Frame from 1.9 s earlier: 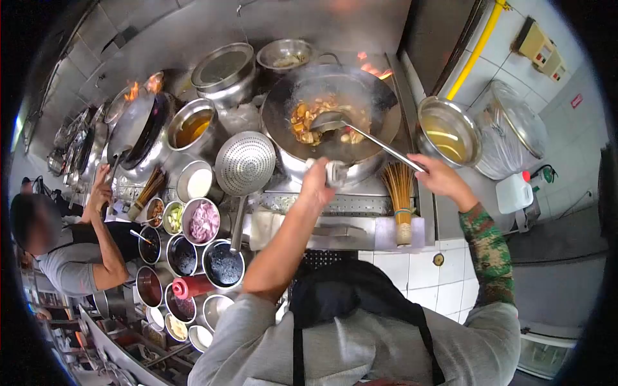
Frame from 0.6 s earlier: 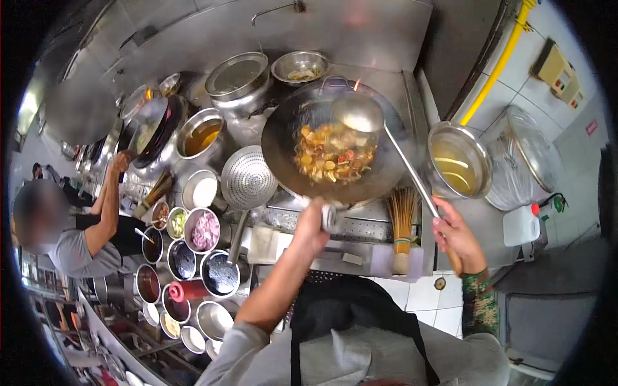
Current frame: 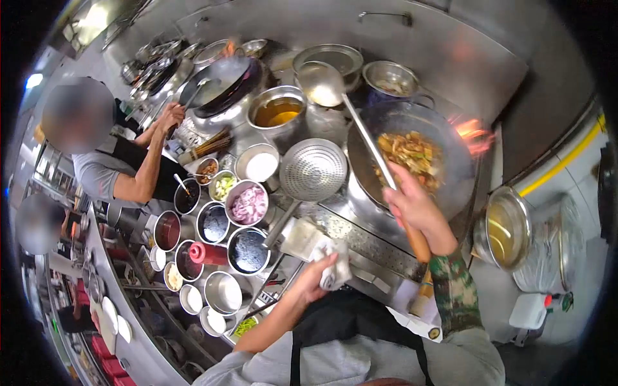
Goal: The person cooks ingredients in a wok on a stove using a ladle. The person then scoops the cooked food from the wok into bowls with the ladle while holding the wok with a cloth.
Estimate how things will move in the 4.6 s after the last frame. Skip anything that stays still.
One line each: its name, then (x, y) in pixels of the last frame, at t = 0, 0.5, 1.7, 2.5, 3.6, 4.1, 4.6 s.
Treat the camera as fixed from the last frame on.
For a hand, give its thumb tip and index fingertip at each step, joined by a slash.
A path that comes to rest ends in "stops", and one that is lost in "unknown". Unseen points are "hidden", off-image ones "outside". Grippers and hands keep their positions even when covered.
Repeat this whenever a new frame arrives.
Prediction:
large black wok: (411, 159) (411, 159) (415, 163) (404, 175) (365, 235) (365, 235) hidden
steel ladle with wooden handle: (365, 135) (236, 126) (471, 208) (440, 213) (350, 318) hidden hidden
folded white cloth: (332, 263) (262, 261) (384, 222) (383, 221) (238, 350) outside hidden
left hand: (333, 253)/(344, 252) (260, 256)/(267, 242) (378, 195)/(392, 208) (387, 218)/(393, 222) (251, 358)/(236, 326) outside unknown
right hand: (385, 192)/(386, 167) (299, 148)/(302, 139) (450, 266)/(461, 242) (481, 283)/(481, 256) (320, 311)/(307, 298) (348, 274)/(350, 271) (292, 332)/(293, 325)

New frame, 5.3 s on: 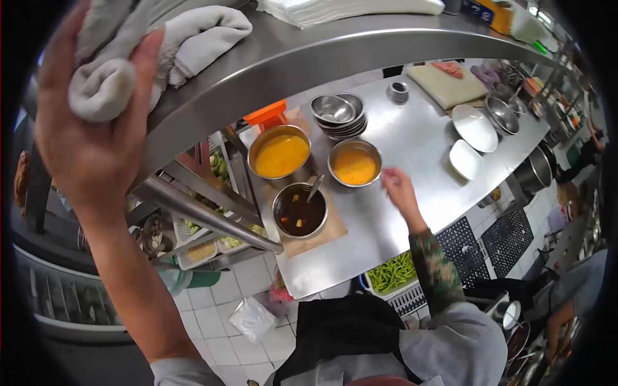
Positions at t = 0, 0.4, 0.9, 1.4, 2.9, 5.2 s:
folded white cloth: (104, 63) (83, 95) (87, 85) (87, 103) (117, 56) hidden
left hand: (142, 51)/outside (119, 70)/(118, 48) (113, 71)/(118, 49) (114, 72)/(110, 48) (145, 46)/outside unknown
right hand: (383, 176)/(382, 171) (360, 103)/(361, 101) (361, 103)/(363, 107) (390, 83)/(386, 89) (415, 118)/(417, 118) unknown

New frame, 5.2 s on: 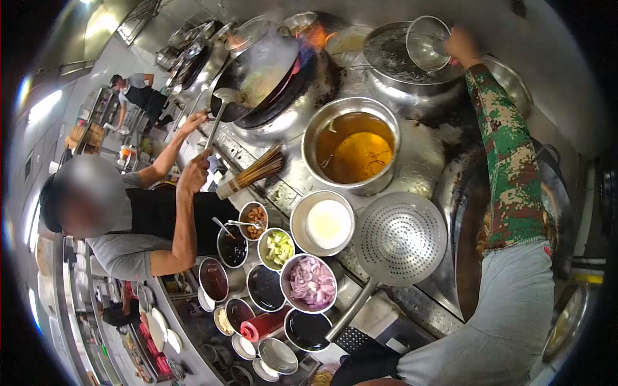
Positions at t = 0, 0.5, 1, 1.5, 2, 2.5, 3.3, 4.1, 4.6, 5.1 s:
large black wok: (478, 232) (478, 232) (478, 232) (478, 232) (478, 232) (478, 232) (478, 232) (512, 240) (506, 257) (491, 277)
steel ladle with wooden handle: hidden hidden hidden hidden hidden hidden outside (544, 305) (552, 326) (547, 351)
folded white cloth: hidden hidden outside outside outside outside outside (469, 360) (444, 380) outside
steel serving bowl: hidden (467, 51) (380, 81) (142, 239) (194, 384) outside stops

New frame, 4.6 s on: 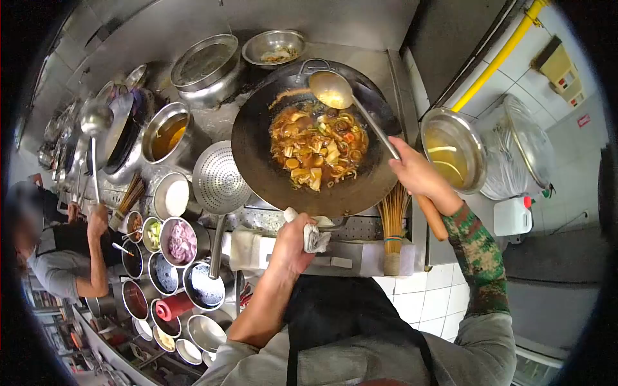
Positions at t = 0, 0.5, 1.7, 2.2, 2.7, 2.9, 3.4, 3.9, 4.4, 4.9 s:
large black wok: (317, 138) (302, 150) (224, 382) outside (221, 358) (222, 350) (227, 351) (224, 351) (216, 357) (216, 361)
steel ladle with wooden handle: (377, 129) (399, 146) outside outside outside outside outside outside outside outside
folded white cloth: (310, 234) (320, 262) outside outside outside outside outside outside outside outside
left hand: (310, 218)/(315, 218) (317, 243)/(323, 239) outside outside outside outside outside outside outside outside
right hand: (393, 162)/(392, 144) (424, 187)/(420, 164) outside outside outside outside outside outside outside outside

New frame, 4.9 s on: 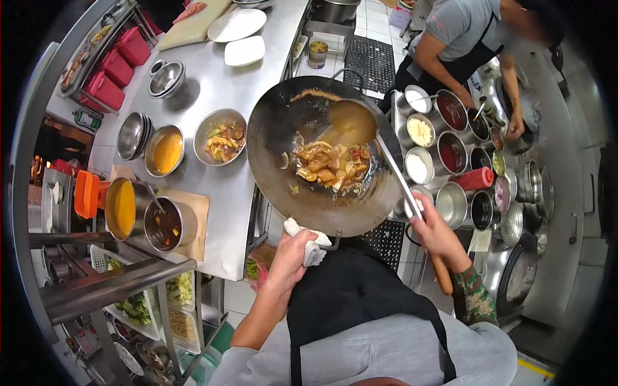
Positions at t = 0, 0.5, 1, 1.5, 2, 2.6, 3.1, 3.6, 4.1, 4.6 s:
large black wok: (324, 156) (318, 156) (304, 157) (300, 164) (307, 172) (304, 168) (309, 148) (311, 166) (318, 162) (310, 161)
steel ladle with wooden handle: (393, 170) (354, 187) (357, 161) (283, 144) (253, 153) (312, 141) (351, 204) (370, 185) (349, 181) (372, 179)
folded white cloth: (311, 246) (312, 234) (306, 240) (303, 240) (308, 252) (308, 247) (315, 227) (307, 248) (317, 232) (305, 243)
left hand: (312, 233)/(314, 221) (314, 225)/(308, 213) (304, 228)/(306, 218) (303, 230)/(309, 224) (309, 241)/(309, 230) (307, 240)/(305, 225) (316, 219)/(304, 207) (307, 234)/(307, 229) (318, 225)/(309, 210) (305, 231)/(303, 222)
right hand: (414, 217)/(412, 196) (387, 205)/(372, 198) (394, 182)/(372, 175) (333, 165)/(312, 153) (293, 191)/(280, 159) (343, 187)/(336, 163) (375, 225)/(365, 213) (393, 212)/(386, 202) (366, 194)/(357, 186) (393, 205)/(384, 193)

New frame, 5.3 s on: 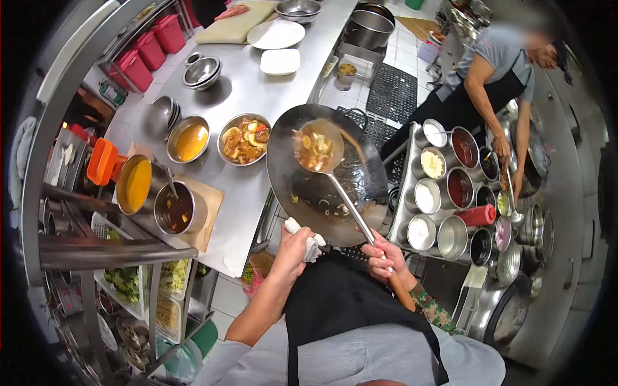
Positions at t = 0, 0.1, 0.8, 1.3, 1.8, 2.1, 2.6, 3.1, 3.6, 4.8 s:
large black wok: (327, 176) (326, 174) (327, 169) (330, 186) (321, 183) (316, 180) (329, 152) (342, 156) (347, 161) (309, 186)
steel ladle with wooden handle: (349, 205) (351, 205) (342, 183) (284, 165) (278, 151) (317, 149) (369, 209) (411, 207) (370, 209) (302, 154)
folded white cloth: (309, 242) (309, 242) (316, 234) (316, 256) (313, 255) (308, 251) (319, 232) (320, 234) (321, 225) (301, 254)
left hand: (312, 232)/(308, 222) (312, 233)/(308, 222) (318, 224)/(313, 211) (320, 244)/(320, 239) (316, 241)/(315, 235) (309, 244)/(304, 229) (321, 223)/(309, 212) (326, 226)/(317, 214) (326, 215)/(319, 202) (303, 247)/(296, 232)
right hand: (378, 239)/(360, 226) (377, 231)/(362, 219) (371, 209)/(357, 203) (307, 201)/(302, 177) (311, 195)/(303, 166) (338, 193)/(334, 171) (380, 238)/(376, 225) (420, 246)/(418, 229) (404, 249)/(387, 231) (334, 199)/(320, 179)

